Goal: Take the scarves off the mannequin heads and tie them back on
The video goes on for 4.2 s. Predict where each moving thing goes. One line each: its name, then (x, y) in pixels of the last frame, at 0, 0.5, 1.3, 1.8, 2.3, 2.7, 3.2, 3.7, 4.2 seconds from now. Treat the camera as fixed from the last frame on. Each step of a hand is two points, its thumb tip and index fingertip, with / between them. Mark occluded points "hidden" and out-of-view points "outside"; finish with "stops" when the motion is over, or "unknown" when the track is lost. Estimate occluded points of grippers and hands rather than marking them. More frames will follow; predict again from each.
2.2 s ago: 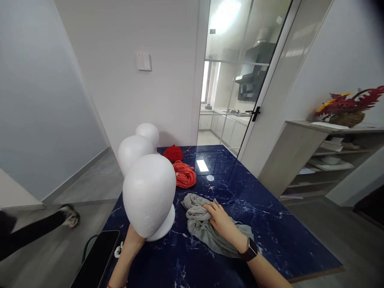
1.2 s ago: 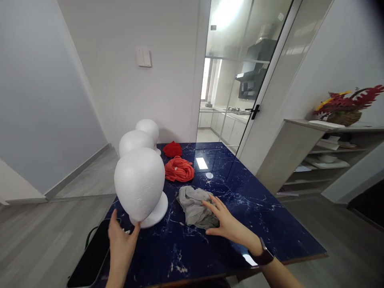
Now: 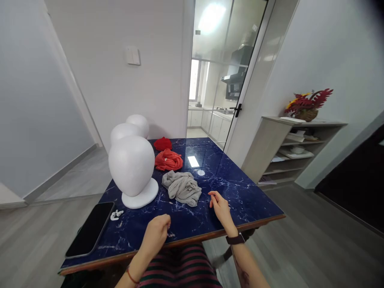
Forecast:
grey scarf: (182, 187) (182, 187) (182, 187) (182, 187) (182, 187) (182, 187) (176, 188) (173, 181) (173, 181)
left hand: (164, 223)/(168, 231) (145, 206)/(125, 195) (144, 201)/(124, 193) (145, 202)/(121, 193) (162, 212)/(164, 202) (178, 185)/(174, 173) (167, 184)/(167, 177) (166, 181)/(168, 180) (169, 187)/(174, 188)
right hand: (211, 194)/(207, 193) (210, 195)/(207, 195) (211, 195)/(206, 195) (211, 195)/(207, 196) (210, 196)/(206, 197) (200, 201)/(202, 181) (184, 193)/(177, 177) (196, 176)/(193, 171) (195, 170)/(192, 171)

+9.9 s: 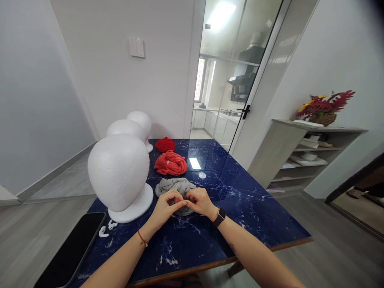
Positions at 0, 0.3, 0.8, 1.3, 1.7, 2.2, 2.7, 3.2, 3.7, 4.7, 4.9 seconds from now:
white foam mannequin head: (119, 176) (119, 176) (119, 176) (119, 176) (119, 176) (119, 176) (119, 176) (121, 176) (153, 162) (170, 170) (170, 170)
grey scarf: (177, 189) (177, 189) (177, 189) (177, 189) (177, 189) (177, 189) (177, 189) (191, 199) (218, 172) (213, 182) (213, 182)
left hand: (186, 202)/(183, 206) (186, 202)/(183, 206) (186, 202)/(184, 203) (186, 203)/(185, 205) (186, 202)/(184, 205) (186, 203)/(187, 205) (140, 227)/(144, 226) (136, 203)/(127, 191) (168, 194)/(159, 183) (176, 199)/(169, 186) (176, 199)/(169, 186)
right hand: (183, 202)/(189, 201) (183, 202)/(189, 202) (183, 201)/(189, 201) (184, 203)/(188, 202) (184, 202)/(189, 202) (183, 203)/(188, 202) (188, 188)/(191, 175) (196, 186)/(193, 180) (217, 168)/(220, 167) (194, 190)/(192, 185) (194, 190)/(192, 187)

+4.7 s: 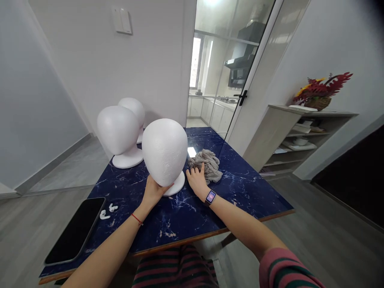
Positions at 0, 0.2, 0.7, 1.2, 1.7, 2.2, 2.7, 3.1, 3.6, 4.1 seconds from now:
grey scarf: (206, 165) (206, 165) (206, 165) (206, 165) (206, 165) (221, 159) (200, 153) (204, 161) (196, 155) (166, 176)
left hand: (172, 183)/(165, 171) (172, 183)/(165, 171) (173, 183)/(162, 169) (122, 225)/(125, 219) (116, 226)/(117, 213) (171, 217)/(180, 204) (219, 124)/(217, 122) (168, 105)/(180, 114) (142, 126)/(145, 121) (81, 157)/(70, 152)
right hand: (189, 175)/(188, 171) (190, 175)/(188, 172) (194, 171)/(192, 171) (197, 172)/(196, 169) (198, 176)/(197, 171) (237, 142)/(236, 146) (220, 83)/(209, 85) (221, 153)/(218, 159) (263, 85)/(256, 104) (235, 141)/(240, 150)

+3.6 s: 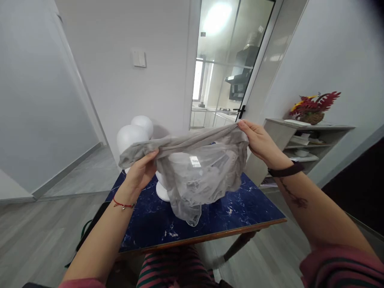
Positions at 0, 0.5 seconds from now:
grey scarf: (195, 168) (173, 183)
left hand: (159, 149)/(161, 144) (119, 168)/(113, 166)
right hand: (240, 122)/(237, 133) (227, 157)/(232, 164)

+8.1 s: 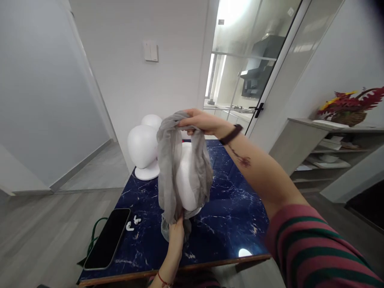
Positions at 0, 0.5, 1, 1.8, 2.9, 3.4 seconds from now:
grey scarf: (170, 168) (218, 177) (191, 226) (199, 233) (182, 228) (179, 224)
right hand: (183, 130)/(180, 126) (229, 158)/(225, 164) unknown

